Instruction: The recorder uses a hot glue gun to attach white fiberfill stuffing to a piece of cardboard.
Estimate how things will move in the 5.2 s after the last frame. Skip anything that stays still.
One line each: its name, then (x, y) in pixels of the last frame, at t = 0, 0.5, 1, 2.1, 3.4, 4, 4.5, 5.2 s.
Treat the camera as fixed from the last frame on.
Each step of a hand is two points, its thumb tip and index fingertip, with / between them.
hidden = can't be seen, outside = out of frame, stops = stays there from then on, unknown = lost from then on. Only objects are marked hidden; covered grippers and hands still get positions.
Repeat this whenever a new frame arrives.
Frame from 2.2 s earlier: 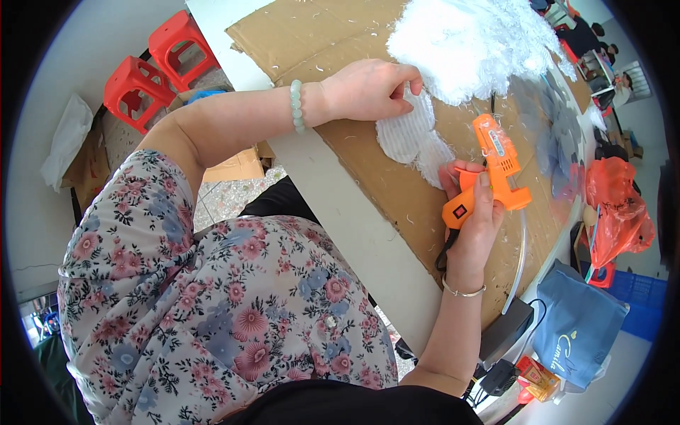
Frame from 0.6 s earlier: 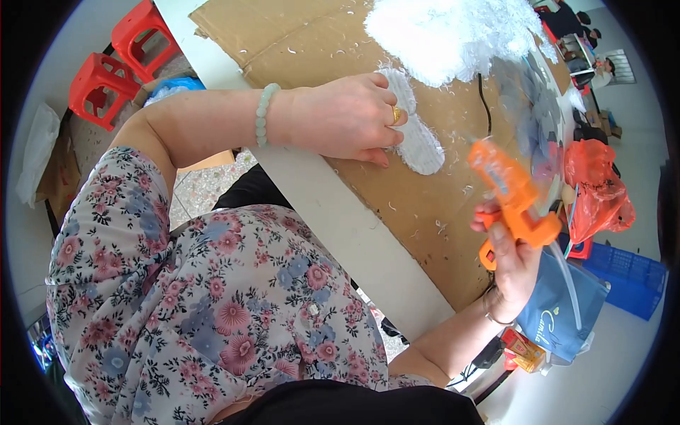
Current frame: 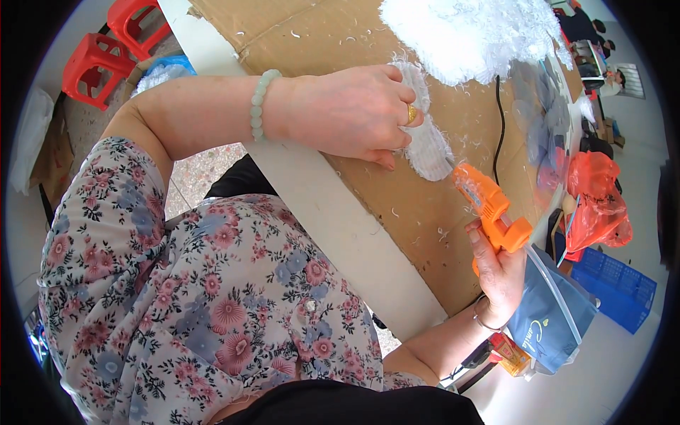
orange hot glue gun: (491, 207) (479, 201) (466, 186) (435, 167) (418, 108) (438, 133) (429, 110) (419, 101)
white wing-shaped fabric piece: (423, 133) (414, 133) (407, 134) (369, 120) (364, 123) (365, 116) (367, 116) (372, 120)
left hand: (386, 163)/(388, 137) (377, 162)/(378, 137) (372, 163)/(372, 138) (334, 162)/(322, 135) (323, 154)/(311, 130) (327, 148)/(313, 124) (331, 152)/(314, 126) (325, 155)/(318, 129)
right hand: (472, 233)/(477, 218) (464, 225)/(471, 217) (450, 211)/(459, 206) (417, 197)/(428, 191) (404, 141)/(415, 133) (424, 165)/(434, 157) (417, 142)/(424, 131) (405, 131)/(416, 124)

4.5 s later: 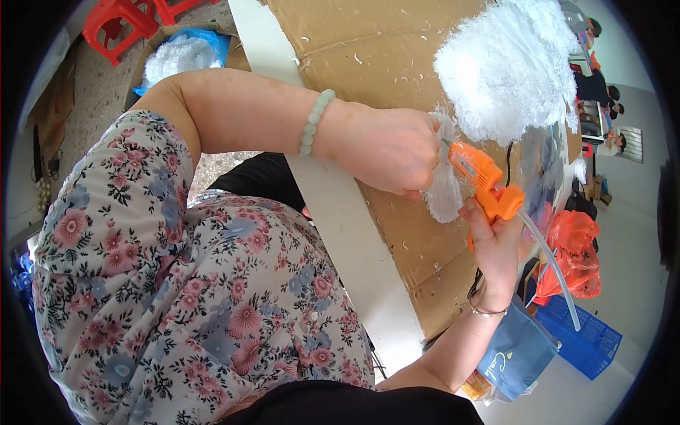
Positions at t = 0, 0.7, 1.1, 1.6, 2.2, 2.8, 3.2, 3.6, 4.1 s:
orange hot glue gun: (486, 181) (482, 173) (495, 177) (527, 237) (528, 236) (536, 239) (541, 240) (538, 242) (535, 245)
white wing-shaped fabric piece: (443, 175) (444, 178) (457, 183) (472, 190) (478, 189) (492, 196) stops
left hand: (410, 197)/(400, 171) (401, 196)/(401, 174) (417, 197)/(422, 178) (444, 209)/(439, 189) (448, 200)/(457, 187) (501, 152)/(499, 156) (496, 170)/(493, 171) (487, 166)/(503, 176) (497, 194)/(502, 197)
right hand: (471, 204)/(476, 195) (467, 195)/(474, 189) (482, 195)/(485, 191) (517, 241)/(503, 237) (519, 239)/(502, 235) unknown

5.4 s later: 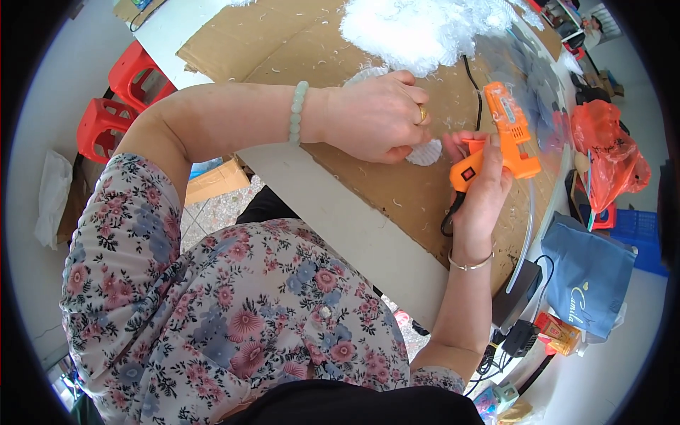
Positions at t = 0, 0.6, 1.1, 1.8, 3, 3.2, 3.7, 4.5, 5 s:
orange hot glue gun: (508, 134) (485, 132) (420, 125) (325, 119) (357, 146) (386, 136) (419, 136) (429, 145) (388, 146)
white wing-shaped fabric piece: (422, 149) (385, 120) (385, 120) (369, 127) (364, 130) (365, 126) (372, 125) (372, 131) (351, 125)
left hand: (403, 144)/(416, 137) (332, 130)/(352, 125) (240, 74)/(249, 66) (271, 92)/(279, 91) (277, 94)/(284, 97) (292, 90)/(296, 91) (315, 86)/(332, 91) (326, 88)/(338, 95) (301, 104)/(308, 99)
right hand: (495, 137)/(473, 136) (471, 139)/(446, 141) (396, 152)/(392, 141) (313, 142)/(317, 149) (340, 170)/(345, 176) (370, 158)/(373, 168) (406, 156)/(400, 168) (419, 165)/(410, 175) (376, 167)/(375, 170)

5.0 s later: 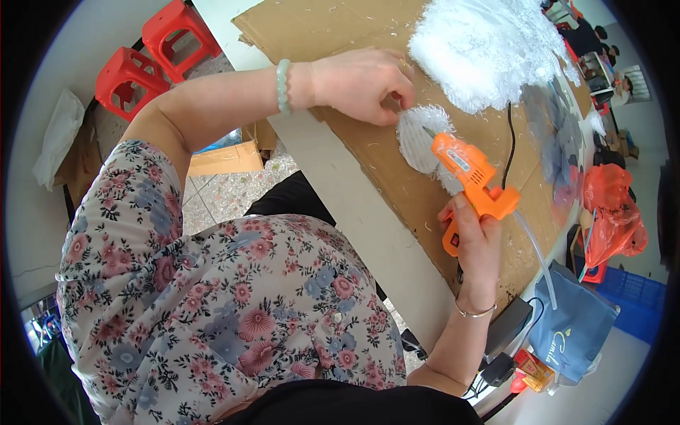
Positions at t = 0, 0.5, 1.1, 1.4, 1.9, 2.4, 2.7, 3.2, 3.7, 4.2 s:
orange hot glue gun: (473, 177) (456, 161) (455, 181) (475, 195) (485, 200) (480, 200) (476, 200) (465, 200) (459, 193) (451, 174)
white wing-shaped fabric piece: (423, 141) (418, 145) (425, 133) (427, 137) (442, 139) (444, 142) (442, 143) (437, 147) (428, 138) (419, 131)
left hand: (392, 109)/(401, 106) (405, 114)/(406, 110) (406, 111)/(405, 109) (405, 102)/(415, 98) (397, 155)/(401, 151) (404, 156)/(406, 150) (401, 156)/(409, 150) (403, 144)/(423, 150) (389, 130)/(413, 128) (380, 130)/(407, 115)
right hand: (459, 195)/(453, 196) (442, 182)/(438, 184) (443, 201)/(442, 198) (462, 215)/(459, 214) (473, 220)/(472, 215) (467, 222)/(469, 214) (463, 223)/(465, 217) (453, 225)/(455, 219) (446, 218)/(450, 213) (438, 202)/(443, 197)

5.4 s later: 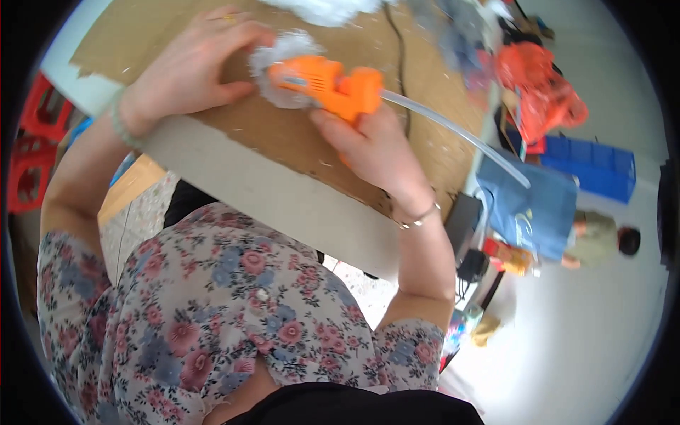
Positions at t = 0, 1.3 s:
orange hot glue gun: (327, 87) (229, 123)
white wing-shaped fabric piece: (283, 66) (176, 92)
left hand: (237, 83)/(269, 44) (144, 118)/(144, 85)
right hand: (320, 119)/(327, 106) (223, 165)/(231, 151)

